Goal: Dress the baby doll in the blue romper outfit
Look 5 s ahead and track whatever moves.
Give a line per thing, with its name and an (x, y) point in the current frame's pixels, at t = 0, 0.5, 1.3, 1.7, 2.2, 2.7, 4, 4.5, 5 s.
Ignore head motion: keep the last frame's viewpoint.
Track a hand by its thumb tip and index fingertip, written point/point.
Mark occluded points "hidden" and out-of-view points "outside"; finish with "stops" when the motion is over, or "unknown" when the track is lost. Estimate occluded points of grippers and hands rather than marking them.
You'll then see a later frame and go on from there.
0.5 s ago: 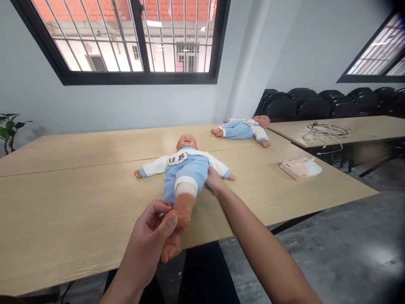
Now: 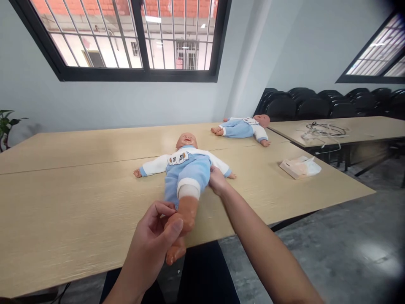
baby doll in white shirt: (186, 169) (187, 170) (190, 167) (190, 167) (190, 171) (190, 169) (193, 168) (199, 169) (195, 170)
blue fleece romper: (187, 171) (189, 177) (193, 175) (193, 176) (191, 177) (190, 176) (195, 178) (202, 180) (201, 183)
left hand: (182, 214)/(172, 220) (226, 242)/(218, 232) (179, 156)/(179, 155) (174, 163)/(176, 161) (175, 164)/(172, 166) (171, 159)/(170, 159) (175, 158)/(174, 167) (183, 170)/(180, 171) (174, 162)/(172, 160)
right hand: (198, 166)/(199, 168) (204, 163)/(204, 166) (210, 164)/(213, 162) (215, 160)/(216, 157) (165, 156)/(161, 154) (169, 158)/(164, 157) (176, 140)/(169, 129) (180, 137)/(174, 125) (171, 143)/(169, 133)

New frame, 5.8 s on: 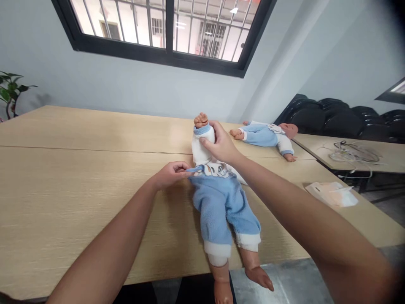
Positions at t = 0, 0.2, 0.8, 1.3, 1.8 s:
blue fleece romper: (221, 198) (221, 198) (221, 199) (216, 199) (213, 202)
left hand: (192, 173)/(190, 173) (190, 169)/(185, 168) (187, 161)/(180, 168) (186, 161)/(179, 164) (189, 167)/(184, 174)
right hand: (202, 140)/(202, 124) (203, 139)/(202, 124) (204, 157)/(193, 148) (207, 168)/(190, 171) (186, 164)/(187, 170)

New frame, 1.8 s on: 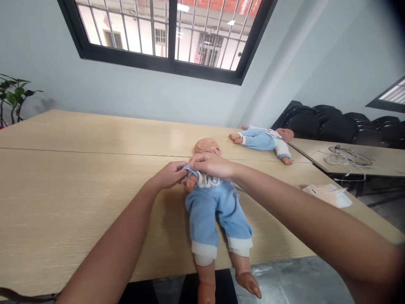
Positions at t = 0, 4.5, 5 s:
blue fleece romper: (215, 202) (214, 192) (214, 192)
left hand: (191, 169)/(186, 175) (163, 156)/(163, 160) (225, 165)/(224, 164)

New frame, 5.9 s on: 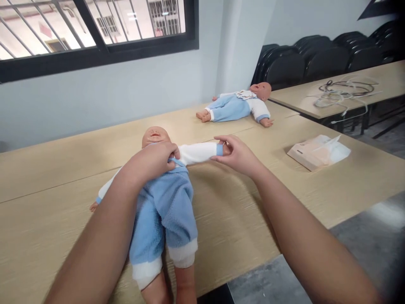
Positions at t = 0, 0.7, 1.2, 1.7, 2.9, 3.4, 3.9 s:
left hand: (172, 164)/(178, 161) (159, 156)/(164, 153) (165, 149)/(174, 151) (167, 149)/(167, 157) unknown
right hand: (212, 157)/(215, 138) (186, 143)/(203, 124) (183, 157)/(180, 134) (174, 160)/(172, 162) (181, 152)/(180, 154) (183, 152)/(179, 154) (188, 150)/(183, 152)

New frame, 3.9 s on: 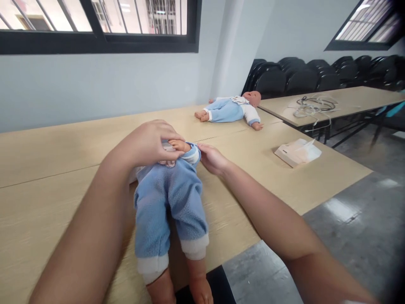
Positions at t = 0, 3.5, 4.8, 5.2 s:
baby doll in white shirt: (167, 174) (174, 175) (169, 165) (169, 165)
blue fleece romper: (168, 192) (170, 175) stops
left hand: (179, 150)/(182, 150) (217, 179)/(228, 171) (141, 227)/(141, 224) (144, 230)/(146, 228)
right hand: (194, 143)/(188, 146) (199, 155)/(193, 149) (188, 156)/(181, 152) (162, 295)/(166, 263)

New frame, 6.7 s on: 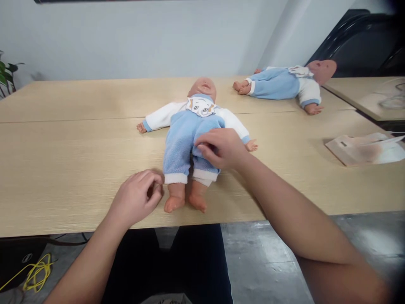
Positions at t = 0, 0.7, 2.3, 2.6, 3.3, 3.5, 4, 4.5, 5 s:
right hand: (199, 146)/(197, 148) (184, 174)/(175, 165) (209, 130)/(202, 135) (208, 130)/(202, 136) (207, 133)/(201, 139) (205, 143)/(206, 147) (213, 179)/(215, 181) (207, 192)/(210, 197) (208, 186)/(210, 192)

